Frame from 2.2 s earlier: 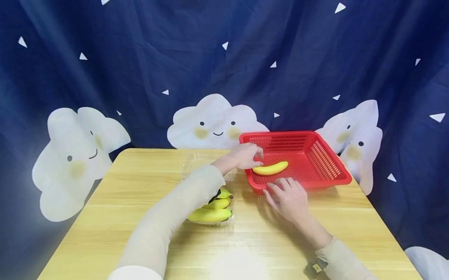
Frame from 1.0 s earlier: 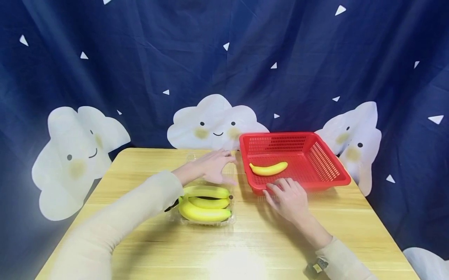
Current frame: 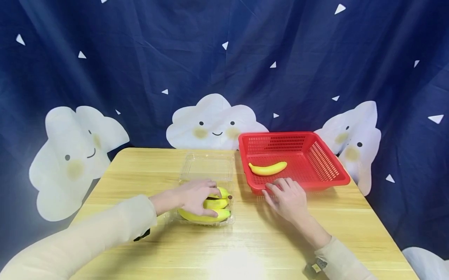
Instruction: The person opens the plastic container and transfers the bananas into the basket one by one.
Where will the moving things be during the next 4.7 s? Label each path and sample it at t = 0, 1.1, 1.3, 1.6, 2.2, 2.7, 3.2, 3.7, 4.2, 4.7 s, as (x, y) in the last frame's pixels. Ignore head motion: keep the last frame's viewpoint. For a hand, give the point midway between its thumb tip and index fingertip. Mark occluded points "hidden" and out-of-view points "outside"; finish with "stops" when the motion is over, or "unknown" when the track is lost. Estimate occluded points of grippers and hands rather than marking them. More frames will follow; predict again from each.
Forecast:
small yellow banana: (207, 216) (209, 214) (209, 214) (210, 213) (212, 206) (219, 191) (223, 171) (231, 166) (240, 162) (249, 156)
left hand: (218, 209) (216, 218) (216, 218) (217, 217) (219, 211) (225, 194) (228, 173) (235, 170) (245, 165) (253, 158)

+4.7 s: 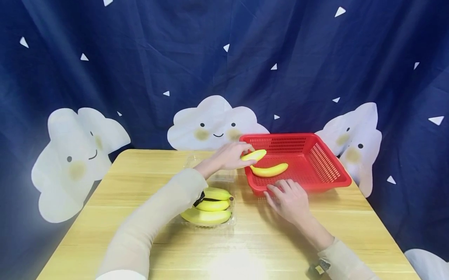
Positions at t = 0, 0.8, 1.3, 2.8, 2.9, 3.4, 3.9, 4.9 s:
small yellow banana: (250, 157) (265, 153) (274, 153) (275, 170) (275, 177) (275, 181) stops
left hand: (254, 159) (269, 154) (278, 154) (278, 169) (276, 169) (274, 167) (268, 165) (256, 169)

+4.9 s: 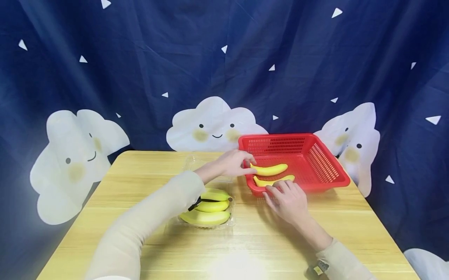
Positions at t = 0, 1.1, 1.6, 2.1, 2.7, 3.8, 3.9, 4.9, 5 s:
left hand: (255, 169) (229, 179) (221, 188) (215, 194) (215, 196) (215, 197) (215, 197) (217, 194) (218, 193)

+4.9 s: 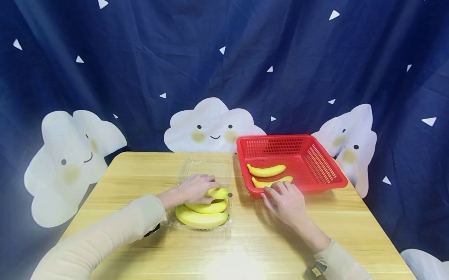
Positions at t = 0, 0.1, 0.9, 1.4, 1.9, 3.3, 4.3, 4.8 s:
yellow banana with dark tip: (212, 193) (213, 192) (217, 184) (223, 178) (230, 172) (256, 161) (266, 156) (269, 155)
left hand: (215, 195) (216, 195) (221, 186) (227, 179) (234, 173) (260, 164) (272, 158) (275, 156)

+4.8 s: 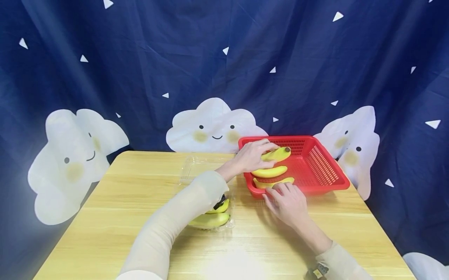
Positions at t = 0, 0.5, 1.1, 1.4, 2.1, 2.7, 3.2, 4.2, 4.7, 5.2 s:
yellow banana with dark tip: (272, 156) (277, 156) (278, 162) (278, 166) (278, 167) (272, 170) stops
left hand: (277, 156) (282, 157) (281, 162) (282, 165) (281, 168) (278, 165) (273, 161) (252, 163) (242, 164) (229, 172)

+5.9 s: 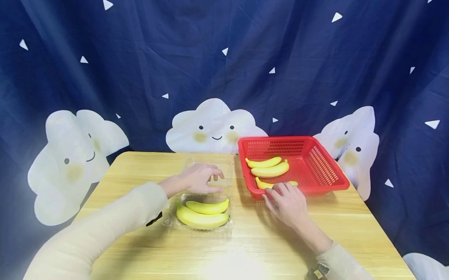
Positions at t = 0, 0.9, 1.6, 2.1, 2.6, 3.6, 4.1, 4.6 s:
curved yellow banana: (208, 208) (208, 208) (210, 207) (211, 207) (211, 207) (213, 202) (213, 199) (212, 193)
left hand: (221, 187) (214, 201) (212, 207) (212, 210) (211, 211) (214, 207) (212, 204) (211, 198)

